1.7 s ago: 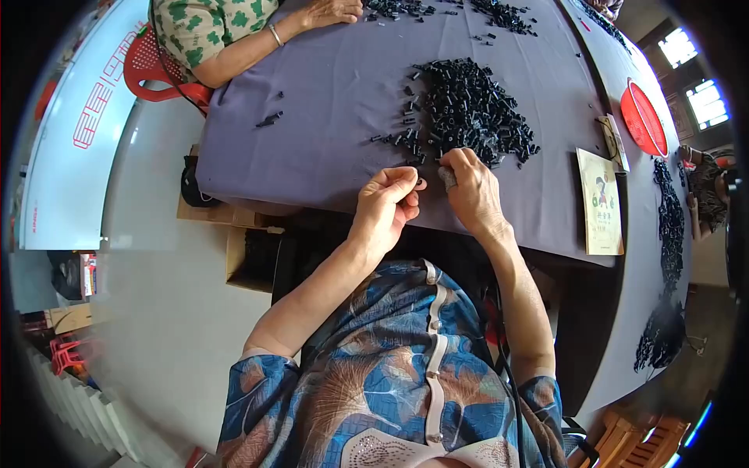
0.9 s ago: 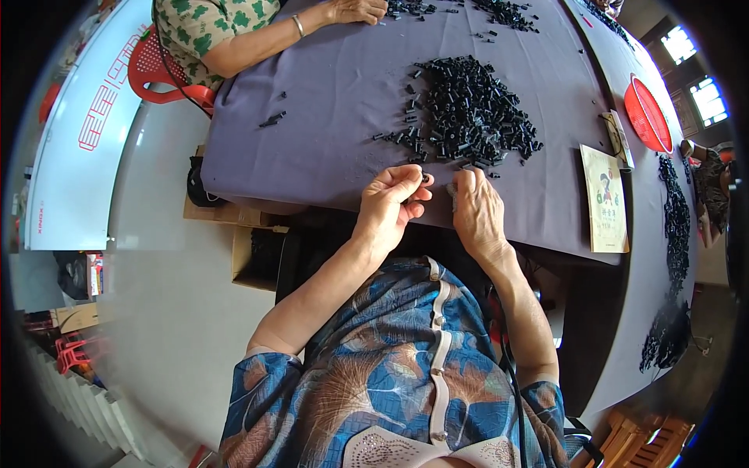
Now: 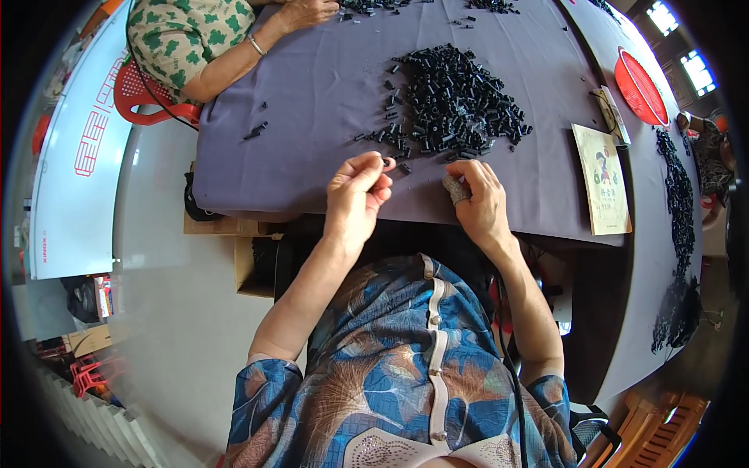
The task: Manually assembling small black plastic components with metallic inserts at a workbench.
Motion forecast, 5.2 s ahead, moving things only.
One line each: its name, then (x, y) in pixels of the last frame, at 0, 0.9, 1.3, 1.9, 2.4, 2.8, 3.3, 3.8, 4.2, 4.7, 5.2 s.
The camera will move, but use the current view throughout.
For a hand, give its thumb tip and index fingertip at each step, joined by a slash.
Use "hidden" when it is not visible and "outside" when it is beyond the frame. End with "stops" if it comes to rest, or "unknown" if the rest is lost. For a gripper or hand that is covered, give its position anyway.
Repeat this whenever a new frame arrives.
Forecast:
small black plastic housing: (385, 163) (386, 159) (407, 170) (426, 184) (427, 180) (429, 181) (432, 184) (426, 181) (437, 196) (440, 201) (442, 203)
small black plastic plug: hidden hidden (423, 170) (429, 190) (432, 186) (433, 187) (435, 190) (431, 192) (437, 207) stops
left hand: (374, 159)/(377, 154) (375, 155)/(375, 151) (396, 165)/(396, 162) (417, 175)/(418, 171) (417, 177)/(420, 169) (423, 184)/(423, 170) (427, 187)/(427, 175) (419, 182)/(418, 167) (430, 190)/(425, 169) (431, 198)/(436, 174) (430, 201)/(438, 180)
right hand: (458, 182)/(454, 168) (418, 154)/(415, 149) (447, 192)/(426, 164) (450, 206)/(438, 185) (443, 205)/(445, 185) (435, 206)/(441, 191) (442, 202)/(447, 191) (429, 207)/(440, 189) (426, 216)/(437, 186) (426, 220)/(438, 195) (426, 216)/(438, 200)

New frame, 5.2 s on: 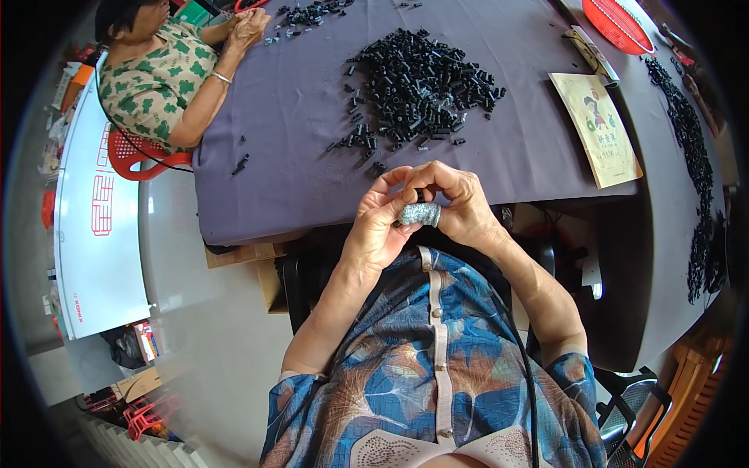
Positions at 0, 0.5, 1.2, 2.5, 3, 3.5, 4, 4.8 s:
left hand: (404, 194)/(411, 170) (360, 170)/(379, 166) (250, 268)/(250, 260) (395, 168)/(387, 152) (399, 155)/(394, 147) (399, 157)/(394, 151) stops
right hand: (407, 210)/(414, 191) (466, 159)/(457, 143) (465, 165)/(448, 153) (433, 170)/(434, 164) (433, 169)/(436, 167) (437, 171)/(438, 161) (450, 159)/(447, 145) (446, 164)/(438, 145)

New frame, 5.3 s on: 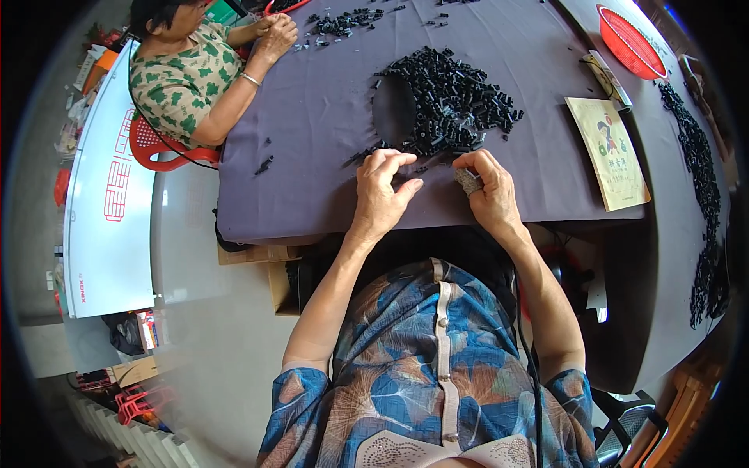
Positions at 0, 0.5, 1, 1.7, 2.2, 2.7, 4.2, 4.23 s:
small black plastic housing: hidden (408, 173) (423, 173) (433, 182) (394, 176) (398, 176) (408, 176) (409, 175)
left hand: (416, 180)/(414, 160) (405, 177)/(404, 166) (415, 169)/(419, 160) (425, 178)/(425, 177) (383, 171)/(386, 170) (389, 173)/(388, 170) (397, 170)/(400, 171) (398, 171)/(400, 171)
right hand: (478, 183)/(461, 164) (474, 184)/(458, 167) (450, 198)/(440, 177) (439, 198)/(443, 182) (468, 174)/(461, 160) (419, 143)/(407, 137) (396, 98)/(396, 99) (396, 98)/(395, 98)

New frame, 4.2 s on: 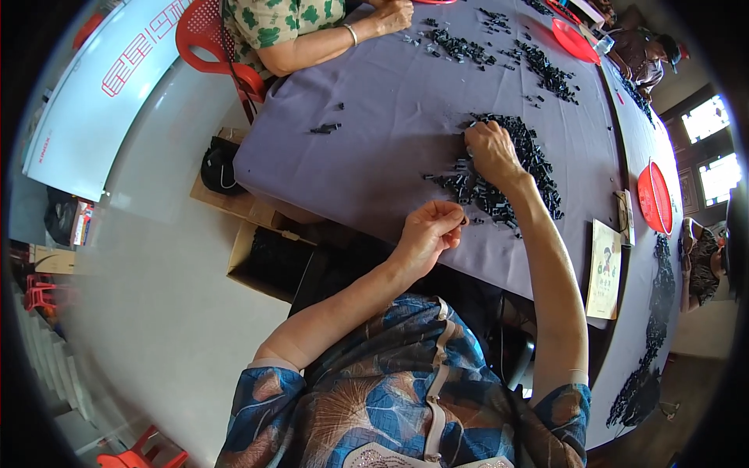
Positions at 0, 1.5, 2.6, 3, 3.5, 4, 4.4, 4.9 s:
small black plastic housing: (465, 220) (456, 216) (457, 221) (462, 225) (467, 230) (472, 233) stops
left hand: (457, 211)/(459, 212) (450, 211)/(455, 207) (450, 212)/(452, 209) (454, 216)/(457, 212) (457, 222)/(460, 216) (464, 228)/(468, 219) stops
right hand: (473, 144)/(471, 142) (482, 250)/(485, 234) (473, 220)/(470, 211) (481, 246)/(487, 231) (472, 249)/(481, 241) (477, 253)/(485, 243) (484, 261)/(486, 246) (478, 255)/(487, 242)

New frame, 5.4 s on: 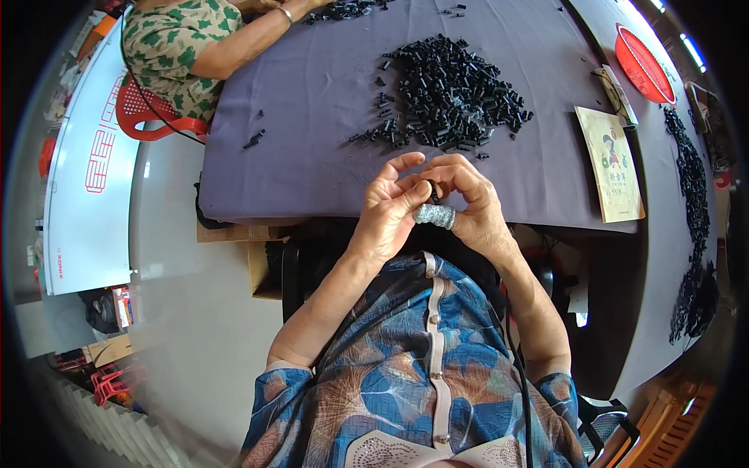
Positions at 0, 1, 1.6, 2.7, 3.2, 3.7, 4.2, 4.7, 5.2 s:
small black plastic housing: (432, 187) (437, 195) (392, 172) hidden hidden hidden hidden hidden hidden
left hand: (424, 183)/(421, 154) (426, 194)/(426, 164) (383, 158)/(391, 153) (478, 162)/(482, 150) (466, 159)/(467, 154) (463, 159)/(463, 155) (460, 157)/(463, 150) (449, 126)/(446, 116) (429, 125)/(429, 117)
right hand: (418, 207)/(427, 174) (417, 218)/(429, 194) (461, 177)/(454, 161) (513, 154)/(514, 140) (496, 153)/(497, 141) (486, 160)/(487, 146) (481, 160)/(481, 147) (485, 157)/(486, 149) (488, 161)/(484, 147)

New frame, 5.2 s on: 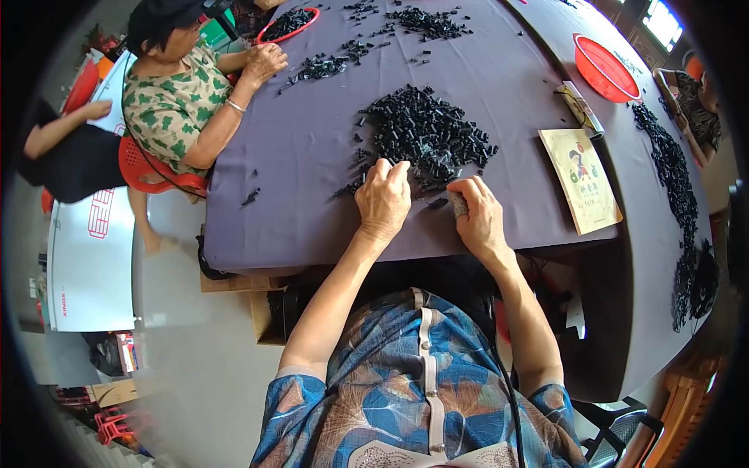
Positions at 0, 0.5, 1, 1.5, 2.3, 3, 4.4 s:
left hand: (406, 174)/(405, 167) (410, 166)/(400, 156) (417, 169)/(413, 163) (443, 173)/(442, 168) (422, 182)/(421, 176) (412, 196)/(409, 195) (440, 203)/(438, 192)
right hand: (462, 200)/(456, 188) (471, 200)/(463, 188) (469, 202)/(461, 188) (466, 202)/(460, 189) (465, 200)/(459, 188) (487, 195)/(474, 175) (484, 198)/(472, 180)

